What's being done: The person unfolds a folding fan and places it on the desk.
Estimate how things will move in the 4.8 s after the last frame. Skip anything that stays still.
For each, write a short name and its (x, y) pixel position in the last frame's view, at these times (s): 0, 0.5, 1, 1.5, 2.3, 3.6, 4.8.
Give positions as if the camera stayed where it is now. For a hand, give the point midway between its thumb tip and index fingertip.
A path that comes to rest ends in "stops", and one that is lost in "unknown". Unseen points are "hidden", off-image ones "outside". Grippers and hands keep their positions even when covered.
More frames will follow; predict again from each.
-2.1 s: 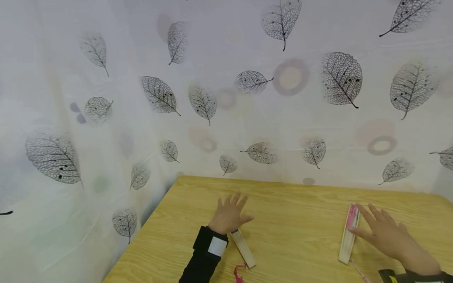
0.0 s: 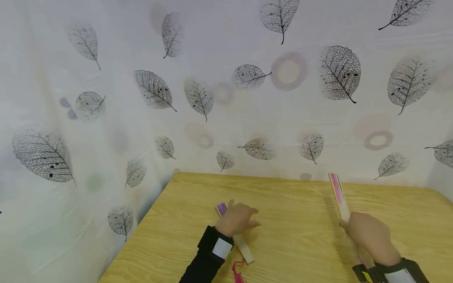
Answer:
pink floral folding fan: (343, 204) (292, 181) (278, 189) (280, 191) (281, 189) (282, 187) (284, 183)
left hand: (259, 219) (285, 201) (281, 197) (280, 195) stops
right hand: (346, 229) (298, 209) (279, 201) (283, 202) (281, 201) (284, 198) (289, 195)

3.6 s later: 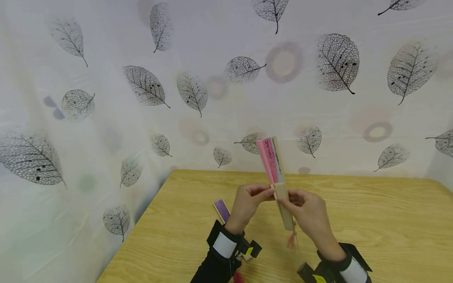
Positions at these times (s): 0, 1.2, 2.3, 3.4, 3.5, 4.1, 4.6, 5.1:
pink floral folding fan: (279, 183) (281, 179) (282, 175) (282, 175) (282, 175) (283, 171) (287, 172) (287, 172)
right hand: (280, 195) (286, 191) (290, 188) (294, 189) (294, 188) (294, 187) (303, 192) (303, 191)

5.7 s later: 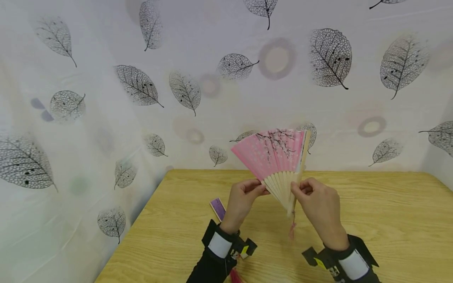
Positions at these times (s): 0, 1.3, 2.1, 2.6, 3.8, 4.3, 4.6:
pink floral folding fan: (279, 168) (280, 171) (281, 164) (282, 163) (283, 160) stops
left hand: (267, 184) (264, 189) (263, 182) (263, 181) (262, 180) (259, 179) (257, 178)

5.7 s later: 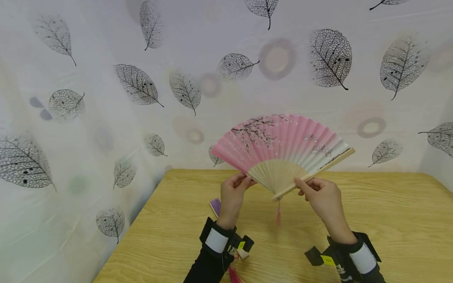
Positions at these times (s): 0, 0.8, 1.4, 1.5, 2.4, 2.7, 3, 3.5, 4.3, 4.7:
pink floral folding fan: (280, 156) (280, 154) (279, 152) (279, 152) (279, 150) (279, 150) (278, 148) (278, 147) (277, 145) (275, 145)
left hand: (252, 176) (250, 175) (249, 174) (249, 175) (249, 174) (249, 174) (248, 173) (247, 174) (245, 172) (243, 172)

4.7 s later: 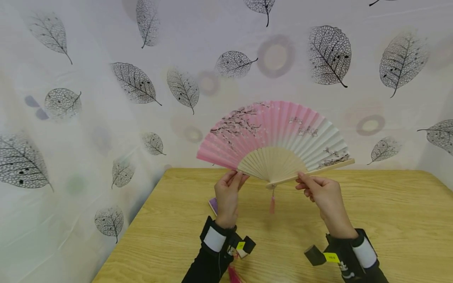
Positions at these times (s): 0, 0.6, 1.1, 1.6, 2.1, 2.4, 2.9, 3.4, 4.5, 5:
pink floral folding fan: (273, 144) (273, 142) (273, 141) (297, 156) (357, 185) (363, 194) (366, 198) (367, 198) (357, 199) (357, 199)
purple folding fan: (214, 206) (214, 206) (214, 206) (214, 206) (214, 206) (214, 206) (214, 206) (214, 206) (214, 206) (223, 228)
left hand: (241, 170) (240, 170) (241, 170) (270, 180) (328, 199) (339, 204) (341, 211) (334, 206) (227, 179) (219, 177)
right hand: (303, 179) (298, 177) (301, 179) (330, 184) (388, 193) (397, 210) (396, 217) (402, 212) (235, 229) (229, 237)

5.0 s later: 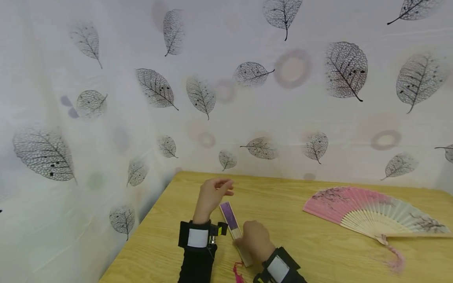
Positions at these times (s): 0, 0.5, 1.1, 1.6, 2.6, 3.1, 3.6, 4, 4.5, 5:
purple folding fan: (236, 232) (241, 229) (264, 197) (263, 194) (282, 191) stops
left hand: (232, 181) (238, 186) (251, 190) (264, 188) (279, 196) stops
right hand: (239, 243) (242, 240) (266, 208) (263, 208) (283, 200) (284, 198) (284, 198) (286, 198) (291, 199) (293, 197)

